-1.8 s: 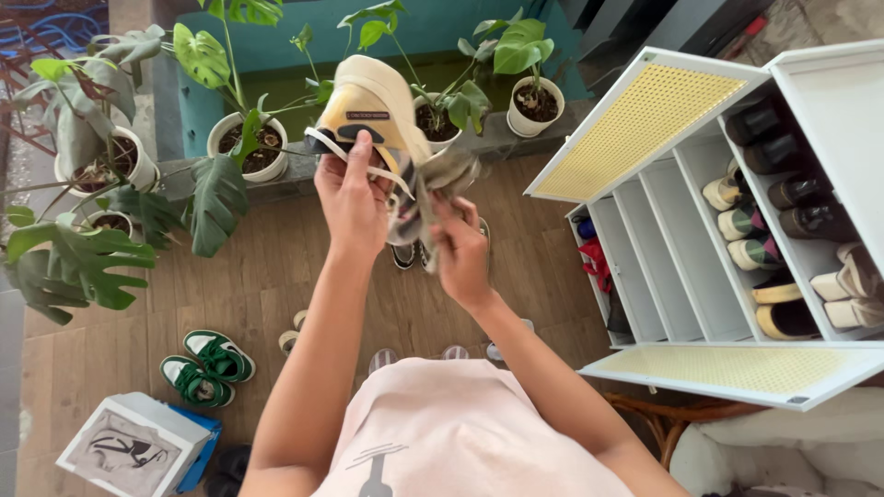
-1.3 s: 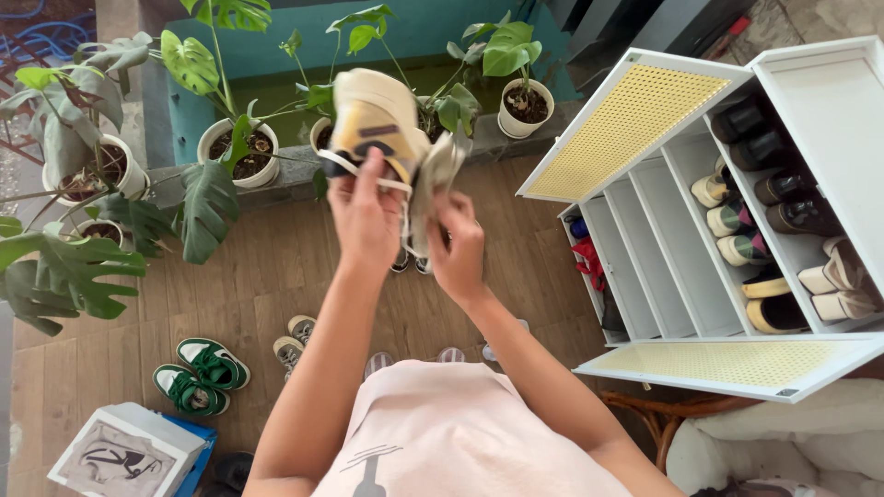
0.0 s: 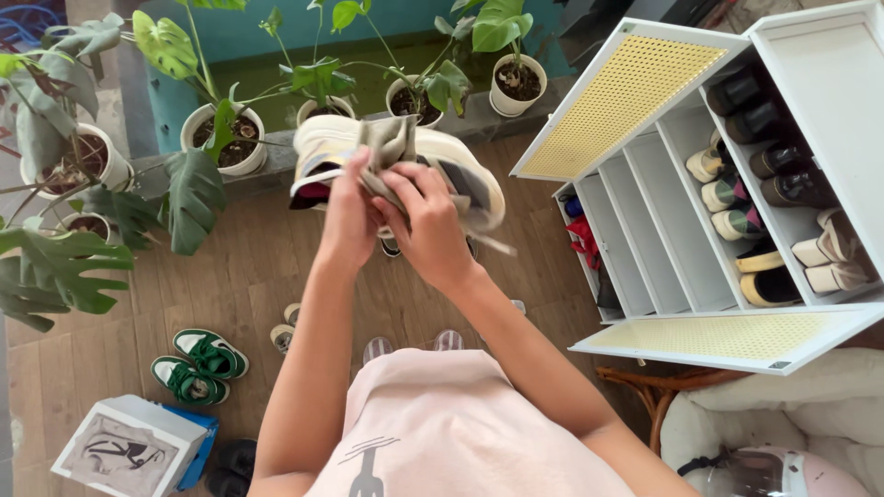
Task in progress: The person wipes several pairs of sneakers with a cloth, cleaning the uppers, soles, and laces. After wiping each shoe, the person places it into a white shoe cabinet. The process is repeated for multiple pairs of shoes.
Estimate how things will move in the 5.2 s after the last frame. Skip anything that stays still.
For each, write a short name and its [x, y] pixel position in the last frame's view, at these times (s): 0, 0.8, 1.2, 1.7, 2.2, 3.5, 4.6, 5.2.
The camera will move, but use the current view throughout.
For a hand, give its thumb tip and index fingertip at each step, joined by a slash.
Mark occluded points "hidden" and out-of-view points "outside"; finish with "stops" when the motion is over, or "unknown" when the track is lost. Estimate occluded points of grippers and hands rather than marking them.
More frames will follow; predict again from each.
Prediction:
cream sneaker with dark stripes: [394, 166] [328, 154] [329, 134] [376, 145] [340, 147] [367, 147] [429, 168] [437, 161]
grey-beige cleaning cloth: [388, 152] [460, 163] [384, 97] [477, 99] [498, 166] [479, 144] [532, 151] [550, 152]
left hand: [363, 152]/[380, 160] [345, 168]/[353, 167] [377, 171]/[383, 157] [387, 175]/[397, 165] [331, 168]/[330, 154] [348, 144]/[361, 133] [395, 161]/[411, 162] [410, 155]/[415, 186]
right hand: [385, 209]/[388, 182] [456, 196]/[454, 177] [385, 151]/[381, 114] [469, 150]/[469, 130] [504, 170]/[506, 153] [466, 180]/[466, 160] [480, 193]/[474, 131] [496, 192]/[497, 138]

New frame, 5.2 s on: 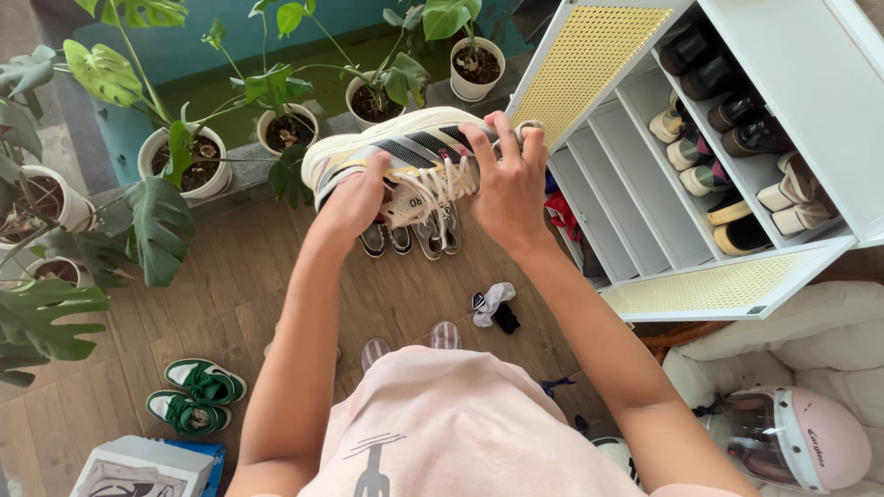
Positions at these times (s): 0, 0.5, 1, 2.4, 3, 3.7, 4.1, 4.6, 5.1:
cream sneaker with dark stripes: [407, 159] [386, 148] [377, 155] [390, 167] [380, 171] [392, 147] [393, 129] [436, 162] [490, 157]
grey-beige cleaning cloth: [517, 138] [494, 154] [410, 176] [395, 189] [458, 158] [423, 239] [421, 238] [463, 204] [515, 225]
left hand: [378, 156]/[389, 186] [369, 151]/[381, 147] [357, 154]/[391, 149] [361, 167]/[384, 162] [370, 172]/[374, 163] [362, 164]/[379, 145] [369, 146]/[383, 128] [417, 155]/[440, 140] [435, 183]/[427, 168]
right hand: [468, 184]/[461, 130] [484, 158]/[480, 104] [410, 223]/[386, 193] [415, 206]/[388, 188] [450, 201]/[447, 170] [441, 219]/[437, 204] [431, 213]/[428, 201] [445, 200]/[458, 185] [514, 172]/[516, 158]

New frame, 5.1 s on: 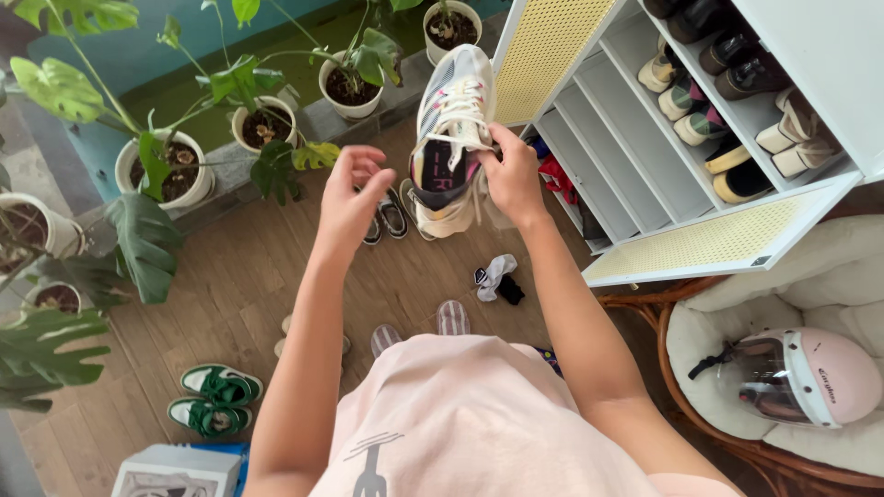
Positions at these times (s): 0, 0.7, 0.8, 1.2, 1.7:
cream sneaker with dark stripes: [452, 135] [409, 142] [404, 141] [370, 137] [366, 131]
grey-beige cleaning cloth: [486, 204] [504, 217] [505, 223] [494, 202] [465, 188]
left hand: [392, 171]/[385, 155] [383, 166]/[376, 158] [376, 166]/[370, 159] [351, 161]/[342, 160] [344, 162]/[336, 157]
right hand: [478, 148]/[480, 134] [462, 210]/[461, 200] [462, 219]/[463, 213] [453, 195]/[449, 170] [429, 191]/[428, 175]

